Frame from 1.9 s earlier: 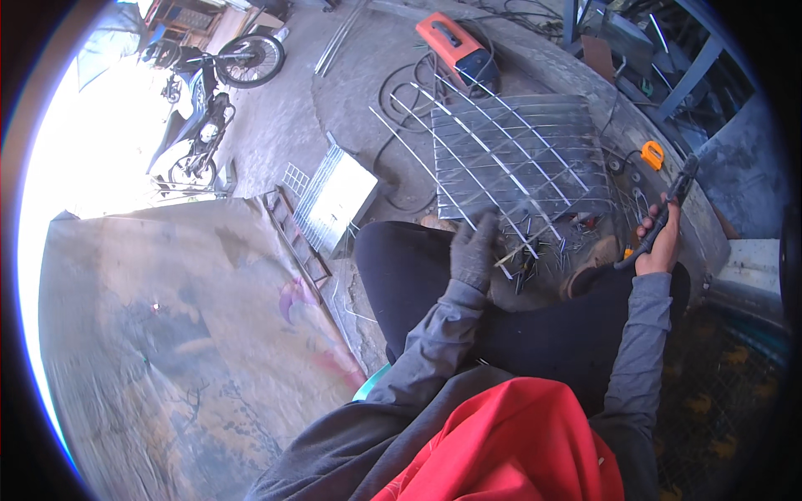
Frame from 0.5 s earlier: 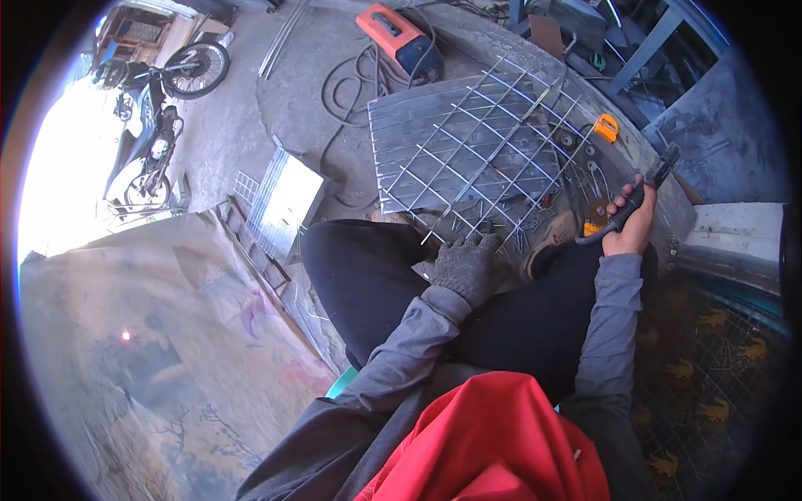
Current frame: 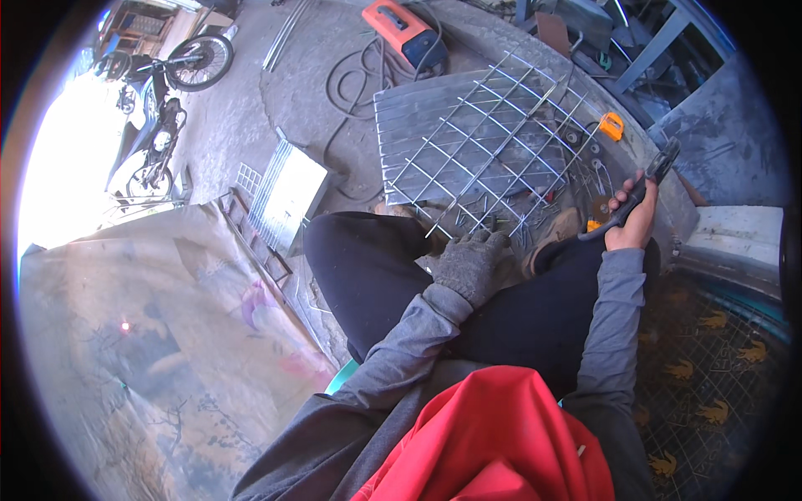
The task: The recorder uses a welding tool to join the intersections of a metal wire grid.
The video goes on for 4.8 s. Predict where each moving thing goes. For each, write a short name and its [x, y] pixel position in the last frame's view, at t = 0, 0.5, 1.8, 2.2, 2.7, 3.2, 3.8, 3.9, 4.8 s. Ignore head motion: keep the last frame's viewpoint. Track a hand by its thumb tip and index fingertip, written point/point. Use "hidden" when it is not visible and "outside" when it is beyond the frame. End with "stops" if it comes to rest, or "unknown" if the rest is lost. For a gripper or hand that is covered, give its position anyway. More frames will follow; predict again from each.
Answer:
metal wire grid: [491, 148] [490, 150] [504, 146] [503, 147] [504, 126] [453, 130] [470, 141] [475, 139] [472, 129]
black welding electrode holder: [645, 183] [644, 185] [640, 175] [638, 174] [645, 180] [641, 179] [596, 158] [587, 155] [516, 164]
left hand: [510, 263]/[504, 240] [507, 267]/[496, 243] [506, 265]/[497, 240] [506, 262]/[499, 237] [474, 219]/[462, 205] [374, 184]/[390, 186] [437, 210]/[426, 210] stops
right hand: [650, 177]/[639, 170] [650, 178]/[639, 171] [641, 175]/[630, 170] [640, 173]/[627, 170] [644, 176]/[633, 171] [643, 174]/[631, 169] [604, 162]/[588, 167] [593, 166]/[578, 170] [525, 187]/[528, 188]

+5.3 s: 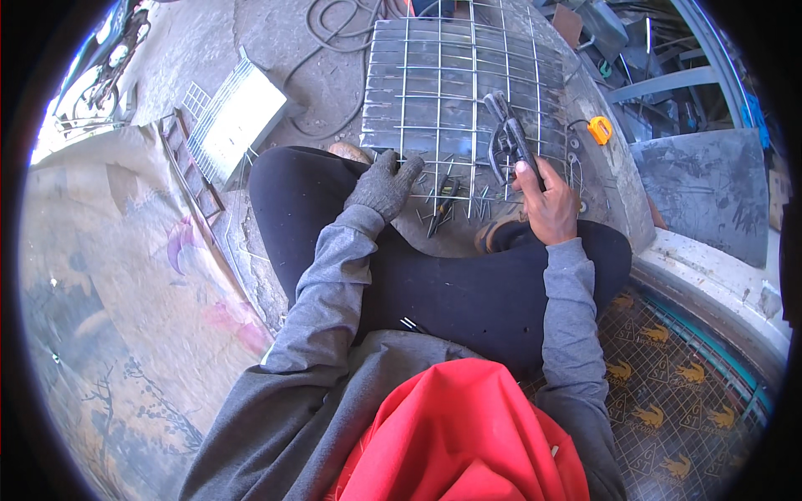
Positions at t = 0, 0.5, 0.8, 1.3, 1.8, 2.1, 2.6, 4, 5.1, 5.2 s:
black welding electrode holder: [514, 137] [512, 136] [512, 135] [518, 143] [514, 135] [514, 135] hidden [515, 164] stops
right hand: [521, 163]/[519, 163] [519, 163]/[519, 162] [518, 163]/[519, 162] [518, 164]/[520, 157] [520, 161]/[520, 160] [520, 162]/[520, 160] [523, 164]/[527, 157] [522, 193]/[521, 191] stops

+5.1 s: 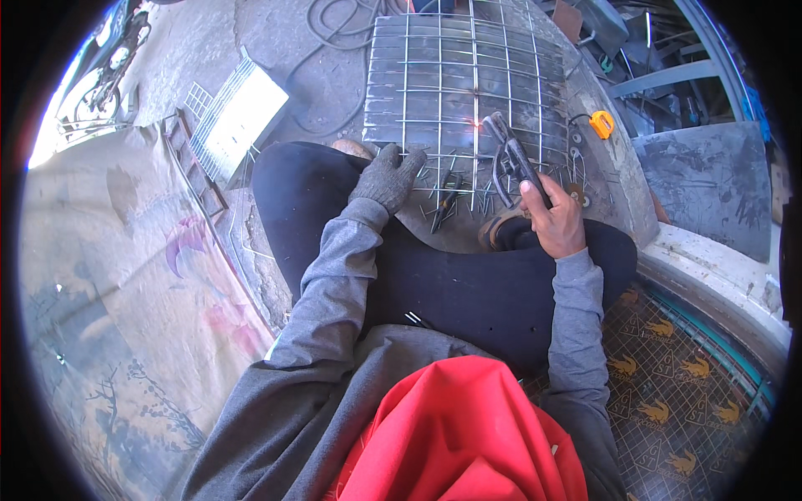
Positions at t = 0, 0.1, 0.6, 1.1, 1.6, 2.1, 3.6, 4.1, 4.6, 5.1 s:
black welding electrode holder: [515, 155] [516, 156] [521, 153] [520, 168] [518, 177] [522, 183] [533, 172] [500, 230] [501, 224] [502, 221]
left hand: [424, 155]/[402, 160] [424, 155]/[403, 159] [422, 159]/[407, 161] [420, 147]/[400, 155] [422, 146]/[399, 152] [421, 149]/[393, 152] [409, 156]/[398, 164] [403, 144]/[406, 153] stops
right hand: [525, 184]/[524, 183] [525, 184]/[524, 184] [528, 182]/[525, 174] [533, 199]/[530, 189] [530, 208]/[530, 199] [529, 209]/[528, 198] [540, 210]/[538, 197] [521, 256]/[525, 223] [522, 252]/[527, 219] [522, 249]/[527, 217]

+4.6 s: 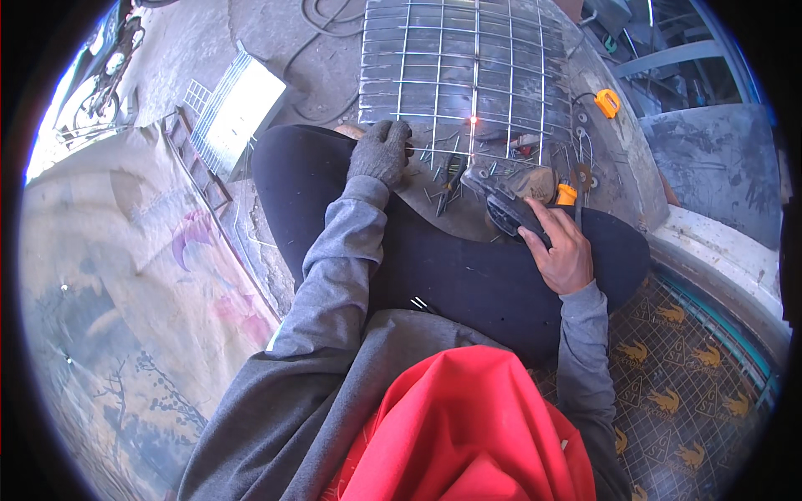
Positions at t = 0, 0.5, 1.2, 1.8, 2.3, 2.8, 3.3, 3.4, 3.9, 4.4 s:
metal wire grid: [476, 55] [477, 57] [473, 56] [477, 57] [481, 55] [468, 69] [468, 63] [468, 63] [469, 60] [471, 66]
black welding electrode holder: [505, 204] [505, 201] [505, 200] [505, 200] [516, 195] [609, 60] [570, 31] [557, 21] outside outside
left hand: [403, 125]/[406, 135] [404, 126]/[407, 137] [402, 128]/[400, 132] [404, 128]/[408, 136] [403, 129]/[405, 134] [378, 142]/[382, 149] [332, 62]/[340, 52] [334, 35]/[342, 31] outside [385, 11]/[385, 8]
right hand: [527, 232]/[531, 198] [527, 230]/[531, 196] [528, 229]/[534, 198] [526, 229]/[531, 195] [531, 224]/[539, 195] [622, 86]/[604, 85] [588, 48]/[580, 54] [576, 36]/[567, 45] outside/[530, 12] outside/[513, 4]

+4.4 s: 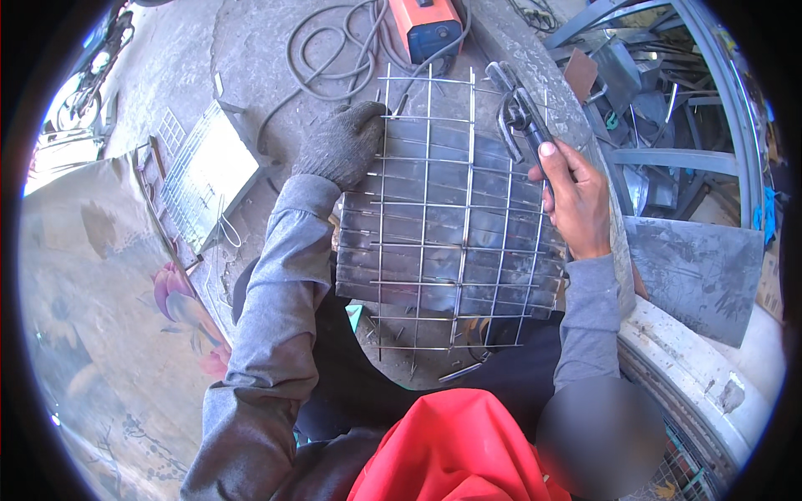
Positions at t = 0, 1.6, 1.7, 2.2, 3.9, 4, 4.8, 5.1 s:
black welding electrode holder: [521, 118] [518, 116] [512, 117] hidden [526, 141] [526, 146] [525, 165] [523, 162]
left hand: [378, 123]/[379, 108] [357, 100]/[354, 87] [346, 88]/[345, 75] [350, 95]/[350, 85] [349, 90]/[344, 81] [350, 90]/[344, 81] [358, 91]/[345, 81] [339, 102]/[335, 87]
right hand: [545, 145]/[537, 143] [541, 144]/[532, 142] [536, 144]/[526, 140] [534, 147]/[529, 140] [547, 172]/[538, 165] [547, 175]/[538, 168] [539, 189]/[532, 177] [537, 186]/[528, 173]

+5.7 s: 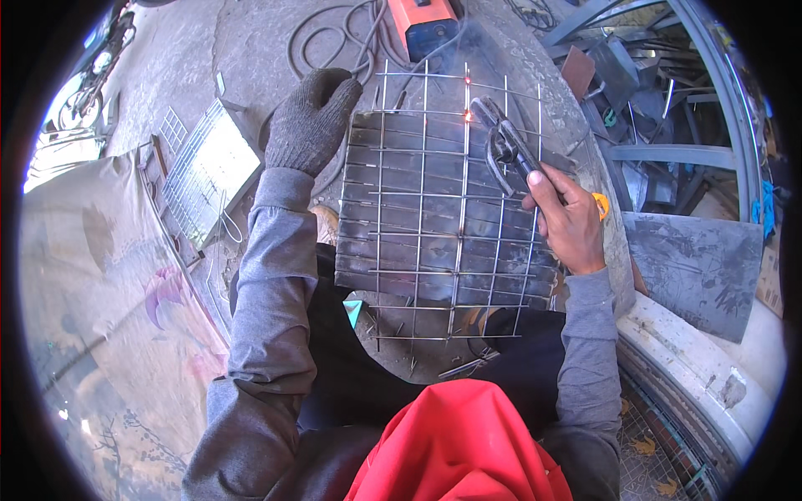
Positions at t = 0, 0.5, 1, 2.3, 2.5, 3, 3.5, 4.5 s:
black welding electrode holder: [511, 148] [514, 164] [516, 180] [516, 182] [513, 183] [514, 182] [514, 180] [513, 210]
right hand: [533, 176]/[527, 167] [536, 177]/[529, 165] [540, 210]/[535, 196] [542, 214]/[536, 200] [538, 216]/[533, 202] [539, 218]/[530, 205] [539, 213]/[534, 198] [544, 238]/[538, 221]

